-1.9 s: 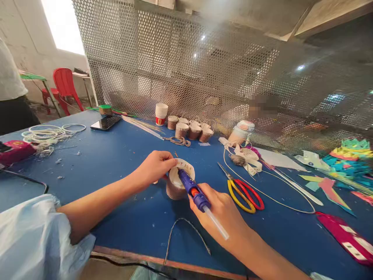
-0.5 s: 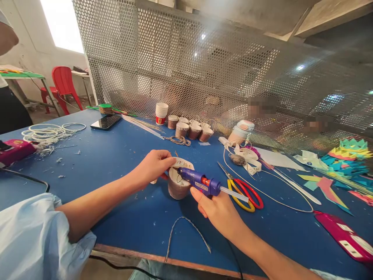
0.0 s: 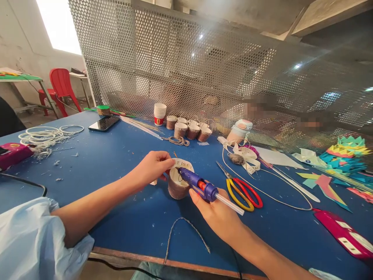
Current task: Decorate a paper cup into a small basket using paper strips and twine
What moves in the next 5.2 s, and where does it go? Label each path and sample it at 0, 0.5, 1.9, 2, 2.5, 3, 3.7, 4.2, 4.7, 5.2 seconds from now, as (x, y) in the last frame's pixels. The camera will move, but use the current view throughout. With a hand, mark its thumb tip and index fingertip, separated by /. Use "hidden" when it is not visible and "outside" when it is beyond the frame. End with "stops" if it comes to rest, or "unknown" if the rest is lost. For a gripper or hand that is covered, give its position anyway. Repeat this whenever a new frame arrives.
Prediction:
blue hot glue gun: (200, 185) (216, 175) (228, 177) (230, 177) (229, 172) (221, 175) (205, 185) (206, 186) (205, 186) (203, 184)
twine-wrapped paper cup: (178, 182) (185, 180) (196, 197) (196, 197) (196, 197) (179, 184) (184, 184) stops
white printed ribbon strip: (177, 162) (179, 163) hidden hidden (186, 168) (174, 163) (184, 162) (185, 162) (180, 163) (180, 162)
left hand: (177, 162)/(172, 169) (185, 160)/(179, 165) (261, 188)/(255, 187) (256, 186)/(249, 195) (226, 156)/(220, 147) (170, 168)/(175, 166) (185, 162)/(178, 167) (187, 162)/(178, 168) (184, 165)/(177, 170) (184, 164)/(176, 169)
right hand: (191, 189)/(196, 199) (207, 184)/(210, 200) (210, 194)/(211, 206) (213, 194)/(214, 206) (220, 182)/(219, 191) (212, 181)/(211, 194) (203, 190)/(198, 197) (201, 191)/(205, 200) (200, 192)/(203, 199) (199, 188)/(198, 197)

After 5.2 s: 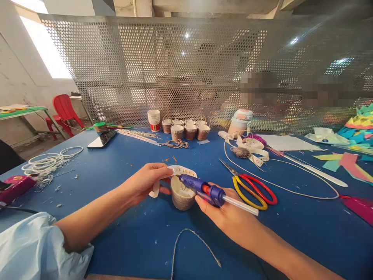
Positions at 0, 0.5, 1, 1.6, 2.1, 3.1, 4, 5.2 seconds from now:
blue hot glue gun: (202, 189) (204, 183) (205, 185) (201, 197) (204, 186) (205, 185) (217, 179) (223, 170)
white printed ribbon strip: (173, 170) (172, 169) (173, 170) (175, 171) (174, 171) (174, 172) (175, 174) (170, 179)
left hand: (179, 170)/(173, 176) (177, 170)/(174, 176) (176, 171)/(173, 177) (178, 172)/(173, 180) (177, 171)/(172, 178) (178, 174)/(171, 181) (181, 174)/(173, 182) (172, 180)/(170, 179)
right hand: (198, 195)/(199, 204) (196, 190)/(208, 206) (197, 193)/(207, 207) (199, 204)/(203, 208) (197, 193)/(207, 207) (199, 195)/(207, 204) (210, 190)/(226, 205) (211, 177)/(215, 194)

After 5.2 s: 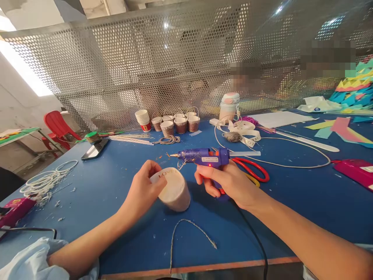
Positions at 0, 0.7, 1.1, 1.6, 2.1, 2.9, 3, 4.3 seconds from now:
blue hot glue gun: (206, 158) (190, 166) (187, 168) (188, 169) (203, 157) stops
twine-wrapped paper cup: (174, 191) (180, 198) (185, 204) (183, 202) (183, 196) (182, 196) (181, 196) (184, 192)
white printed ribbon strip: (160, 176) (175, 176) (179, 181) (177, 180) (167, 179) (175, 176) (173, 177) (171, 174)
left hand: (163, 177)/(160, 176) (170, 179)/(166, 179) (174, 183)/(170, 187) (175, 182)/(169, 185) (171, 178)/(168, 172) (180, 180)/(184, 181) (181, 183)/(188, 178) (178, 173)/(178, 172)
right hand: (195, 167)/(202, 182) (180, 183)/(188, 178) (183, 183)/(191, 178) (185, 184)/(193, 179) (189, 164)/(197, 172) (189, 167)/(198, 174) (190, 167)/(198, 173) (193, 168)/(197, 174)

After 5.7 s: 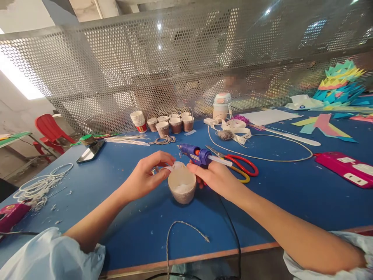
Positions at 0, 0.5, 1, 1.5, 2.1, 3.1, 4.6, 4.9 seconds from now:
blue hot glue gun: (197, 154) (212, 144) (217, 181) (198, 186) (202, 189) (205, 185) (207, 177) (207, 176)
left hand: (170, 168)/(172, 168) (180, 169)/(185, 167) (186, 166)/(183, 169) (172, 167)/(181, 162) (168, 171)/(179, 169) (177, 172)/(178, 173) (182, 171)/(178, 173) (182, 170)/(178, 173)
right hand: (187, 164)/(190, 170) (196, 153)/(199, 162) (212, 194)/(222, 197) (203, 197)/(206, 198) (207, 201)/(208, 200) (203, 193)/(213, 199) (200, 186)/(211, 199) (200, 184)/(214, 201)

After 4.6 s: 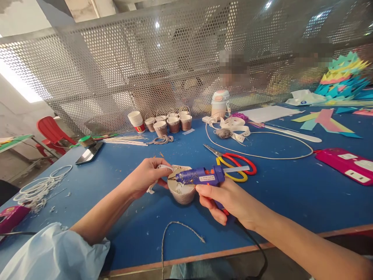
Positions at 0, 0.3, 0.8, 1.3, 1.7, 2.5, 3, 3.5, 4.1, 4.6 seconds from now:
blue hot glue gun: (202, 177) (202, 176) (202, 177) (205, 177) (204, 178) (202, 185) (204, 186) (208, 185) (217, 182) (217, 169)
twine-wrapped paper cup: (182, 187) (183, 187) (183, 188) (184, 188) (183, 190) (182, 190) (182, 193) (185, 194) (187, 194) (192, 194)
white printed ribbon strip: (167, 167) (167, 167) (168, 168) (170, 169) (170, 169) (169, 170) (169, 172) (170, 173) (171, 175) (169, 183)
left hand: (177, 172)/(173, 173) (177, 170)/(174, 173) (175, 172)/(173, 174) (176, 171)/(173, 174) (175, 173)/(173, 175) (175, 173)/(173, 175) (175, 174)/(173, 176) (176, 175)/(175, 177) (176, 178)/(175, 178) (175, 190)/(175, 179)
right hand: (194, 186)/(206, 199) (195, 184)/(208, 201) (195, 186)/(209, 202) (196, 186)/(214, 205) (197, 189)/(213, 206) (200, 195)/(213, 207) (199, 200)/(219, 219) (201, 200)/(219, 214) (209, 193)/(232, 214) (203, 179)/(211, 192)

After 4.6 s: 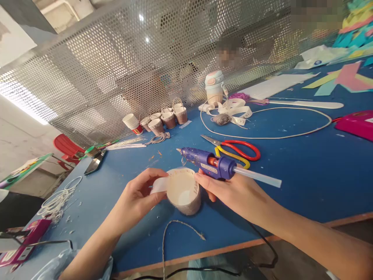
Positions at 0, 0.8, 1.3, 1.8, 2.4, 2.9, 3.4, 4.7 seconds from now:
blue hot glue gun: (209, 163) (181, 162) (181, 166) (181, 168) (182, 167) (182, 169) (181, 172) (180, 173)
twine-wrapped paper cup: (184, 192) (180, 193) (177, 194) (177, 195) (178, 193) (179, 196) (178, 198) (178, 200)
white printed ribbon strip: (161, 184) (158, 183) (161, 176) (161, 182) (160, 181) (160, 180) (165, 178) (161, 183)
left hand: (167, 190)/(167, 178) (164, 193)/(167, 175) (163, 175)/(162, 176) (163, 181)/(160, 179) (163, 181)/(161, 176) (163, 181)/(163, 178) (161, 187)/(172, 188) (169, 184)/(165, 176)
right hand: (194, 175)/(205, 187) (185, 175)/(188, 172) (186, 180)/(185, 173) (183, 182)/(184, 174) (184, 178)/(186, 174) (183, 184)/(187, 174) (185, 184)/(185, 177) (185, 185)/(185, 178)

